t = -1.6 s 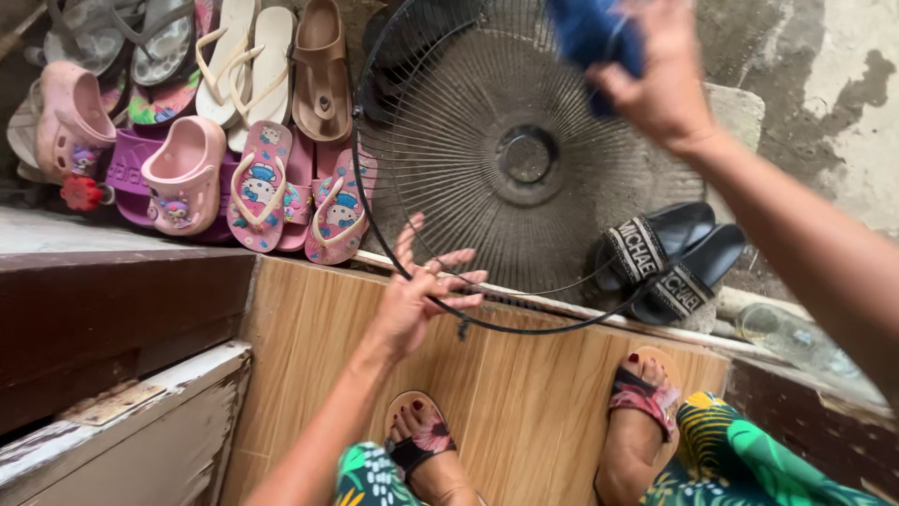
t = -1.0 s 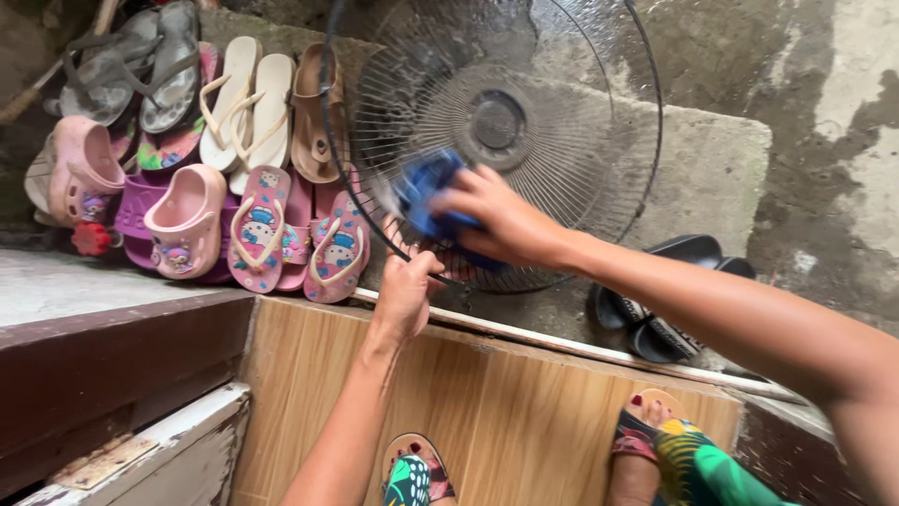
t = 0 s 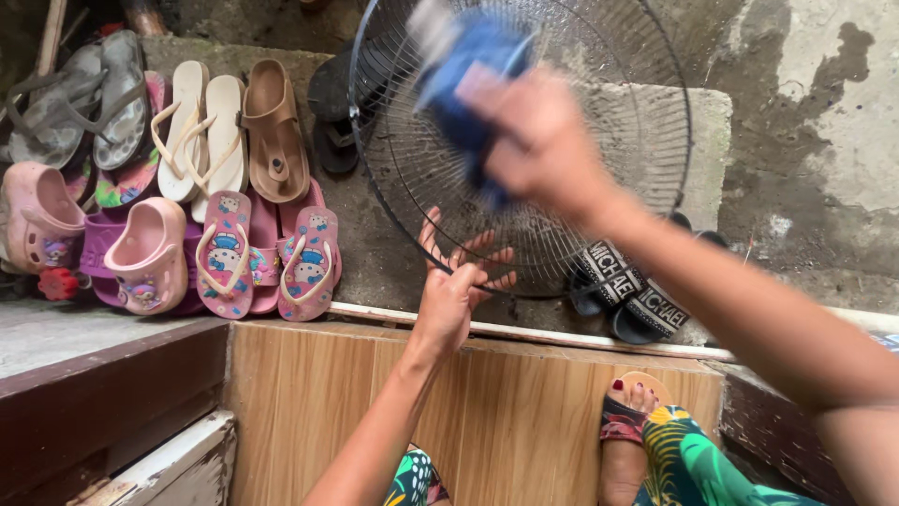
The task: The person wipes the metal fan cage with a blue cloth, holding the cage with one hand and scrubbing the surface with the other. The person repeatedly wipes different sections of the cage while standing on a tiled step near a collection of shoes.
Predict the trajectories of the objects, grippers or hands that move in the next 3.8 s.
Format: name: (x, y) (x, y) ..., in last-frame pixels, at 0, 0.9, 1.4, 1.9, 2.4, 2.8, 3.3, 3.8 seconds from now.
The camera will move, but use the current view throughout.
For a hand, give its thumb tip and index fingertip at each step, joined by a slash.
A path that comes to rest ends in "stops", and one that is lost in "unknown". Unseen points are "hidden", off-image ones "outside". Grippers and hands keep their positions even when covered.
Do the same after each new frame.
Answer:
round metal fan cage: (520, 119) (512, 111) (516, 121) (498, 136) (531, 159) (529, 122) (517, 129) (544, 155)
blue cloth: (471, 82) (547, 59) (545, 60) (453, 185) (514, 159) (563, 83) (555, 121) (510, 179)
left hand: (477, 273)/(436, 216) (462, 255)/(421, 199) (474, 267)/(433, 207) (509, 260)/(457, 222) (466, 251)/(457, 219) (495, 263)/(462, 207) (507, 261)/(456, 211) (427, 201)/(467, 219)
right hand: (506, 156)/(474, 109) (558, 76)/(538, 56) (565, 82)/(537, 58) (477, 215)/(452, 181) (521, 171)/(510, 124) (574, 97)/(559, 53) (549, 126)/(544, 86) (532, 211)/(503, 191)

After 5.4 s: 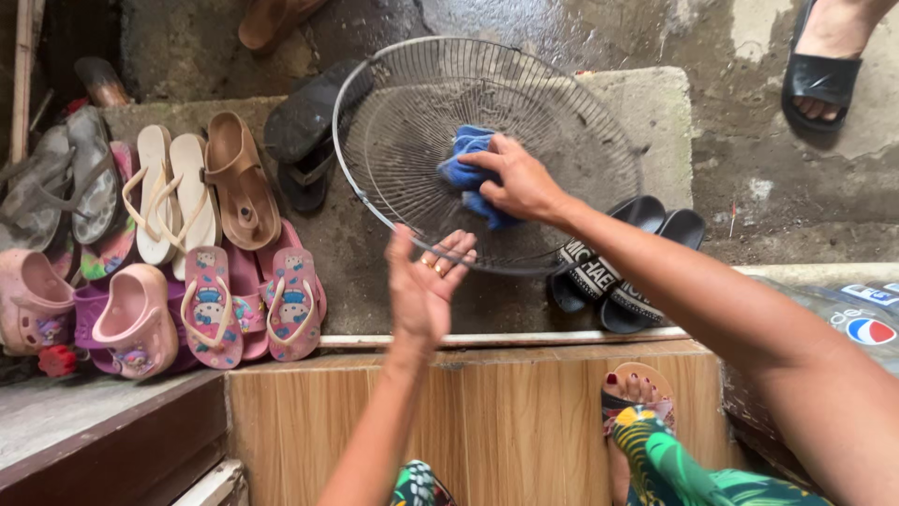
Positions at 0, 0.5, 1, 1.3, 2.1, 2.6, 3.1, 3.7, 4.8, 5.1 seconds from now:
round metal fan cage: (486, 157) (503, 158) (473, 148) (473, 150) (516, 166) (476, 140) (472, 132) (511, 163) (490, 168) (477, 167)
blue cloth: (473, 169) (417, 185) (398, 184) (512, 115) (462, 156) (482, 99) (488, 117) (508, 175) (520, 103) (429, 181)
left hand: (395, 232)/(438, 225) (465, 247)/(465, 218) (465, 253)/(442, 211) (470, 268)/(415, 224) (461, 266)/(440, 221) (469, 271)/(413, 224) (482, 253)/(422, 208) (449, 241)/(472, 242) (474, 285)/(425, 245) (466, 267)/(424, 232)
right hand: (486, 190)/(463, 161) (445, 224)/(407, 192) (438, 210)/(399, 194) (509, 135)/(488, 103) (483, 177)/(454, 139) (476, 122)/(454, 100) (494, 141)/(479, 107) (528, 173)/(498, 154) (505, 126)/(485, 97) (455, 208)/(426, 203)

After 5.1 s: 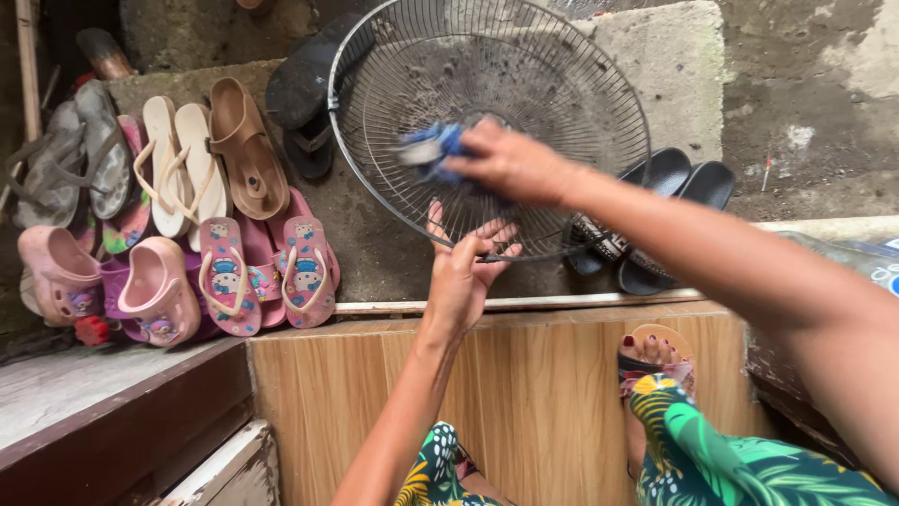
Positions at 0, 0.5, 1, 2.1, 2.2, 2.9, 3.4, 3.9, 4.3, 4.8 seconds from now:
round metal fan cage: (489, 131) (509, 133) (497, 118) (490, 124) (486, 118) (491, 109) (507, 96) (479, 109) (490, 122) (462, 101)
blue cloth: (438, 149) (503, 135) (416, 161) (528, 43) (444, 91) (507, 115) (441, 106) (513, 41) (494, 64) (413, 129)
left hand: (480, 239)/(436, 203) (386, 183)/(443, 206) (479, 229)/(471, 195) (486, 254)/(434, 206) (485, 247)/(433, 199) (362, 191)/(446, 186) (457, 224)/(410, 178) (473, 244)/(415, 187) (466, 246)/(416, 197) (437, 225)/(391, 171)
right hand: (467, 177)/(435, 172) (523, 151)/(509, 114) (439, 191)/(424, 157) (520, 79)/(507, 37) (464, 151)/(444, 112) (514, 142)/(509, 111) (451, 130)/(439, 71) (518, 54)/outside (510, 87)/(499, 64) (449, 172)/(432, 148)

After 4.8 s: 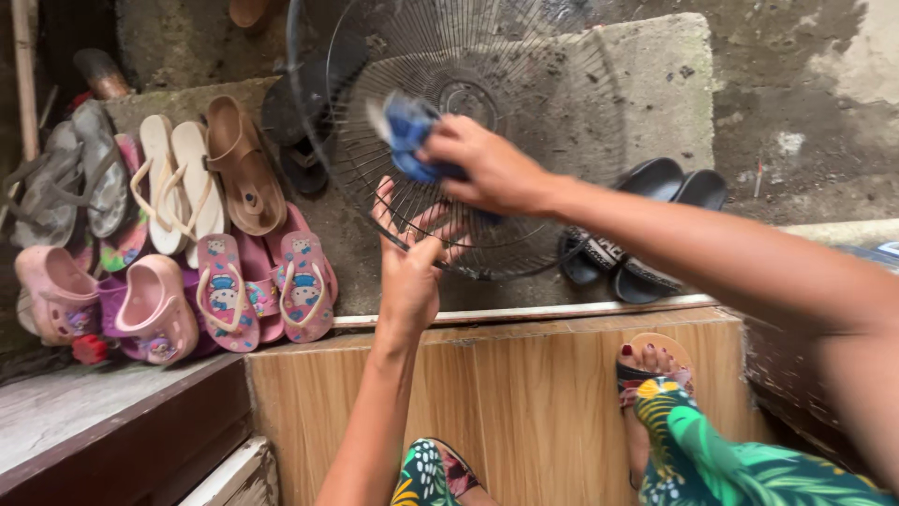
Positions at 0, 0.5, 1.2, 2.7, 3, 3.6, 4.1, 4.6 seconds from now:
round metal fan cage: (461, 110) (492, 121) (498, 128) (496, 134) (501, 135) (462, 120) (470, 111) (450, 110)
blue cloth: (412, 138) (517, 67) (416, 104) (422, 110) (414, 104) (493, 88) (493, 38) (421, 169)
left hand: (437, 233)/(391, 179) (442, 256)/(396, 198) (434, 267)/(400, 195) (429, 276)/(396, 198) (436, 271)/(400, 198) (420, 259)/(373, 194) (432, 259)/(384, 199) (418, 255)/(368, 188)
right hand: (448, 180)/(431, 156) (514, 46)/(509, 34) (468, 127)/(425, 119) (461, 145)/(446, 149) (460, 132)/(433, 128) (521, 130)/(501, 114) (483, 43)/outside (485, 190)/(439, 188)

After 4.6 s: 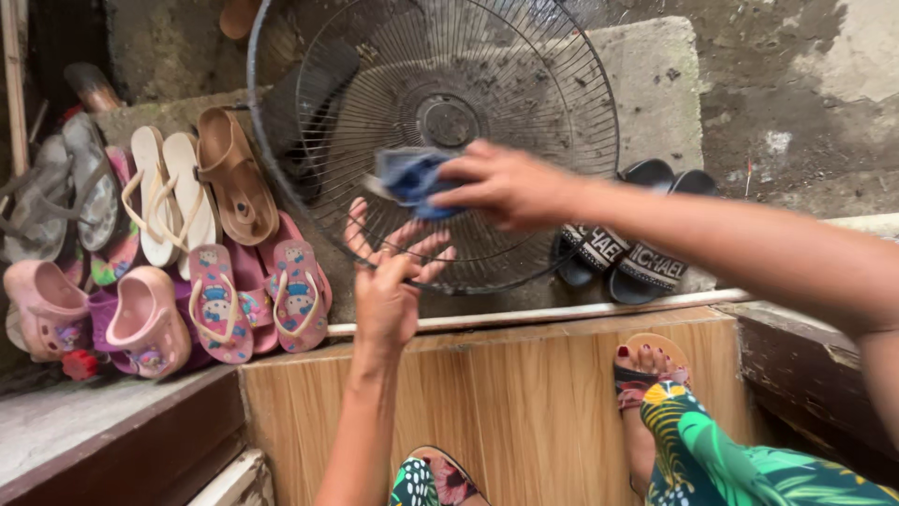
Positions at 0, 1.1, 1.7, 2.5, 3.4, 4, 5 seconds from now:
round metal fan cage: (442, 119) (435, 120) (434, 127) (481, 160) (450, 135) (407, 114) (483, 108)
blue cloth: (416, 179) (500, 71) (462, 163) (532, 33) hidden (448, 193) (563, 13)
left hand: (414, 263)/(363, 198) (418, 274)/(358, 211) (411, 280)/(357, 213) (436, 305)/(370, 241) (399, 285)/(338, 207) (347, 249)/(282, 165) (480, 270)/(401, 216)
right hand: (479, 198)/(433, 197) (521, 126)/(490, 96) (520, 160)/(482, 185) (539, 46)/(550, 2) unknown

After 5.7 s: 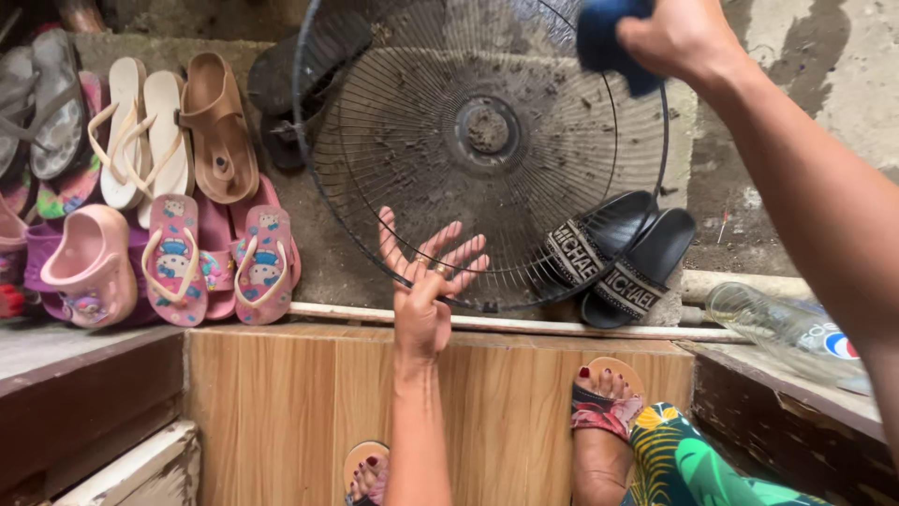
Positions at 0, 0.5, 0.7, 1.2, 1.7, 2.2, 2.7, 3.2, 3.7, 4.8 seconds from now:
round metal fan cage: (485, 131) (516, 120) (480, 124) (520, 129) (472, 128) (458, 117) (523, 129) (482, 125) (487, 123) (491, 114)
blue cloth: (610, 39) (396, 127) (495, 187) (508, 41) (536, 43) (508, 144) (504, 11) (451, 200) (376, 3) (516, 23)
left hand: (449, 273)/(388, 212) (473, 272)/(414, 205) (444, 268)/(382, 205) (469, 284)/(411, 205) (441, 276)/(376, 207) (428, 266)/(363, 201) (479, 285)/(413, 210) (442, 269)/(382, 203) (427, 276)/(372, 192) (448, 274)/(377, 201)
right hand: (619, 38)/(614, 16) (447, 164)/(420, 149) (548, 196)/(515, 200) (520, 85)/(508, 58) (524, 20)/(518, 14) (542, 154)/(517, 164) outside (511, 218)/(480, 213) (473, 13)/(442, 13) outside/(513, 4)

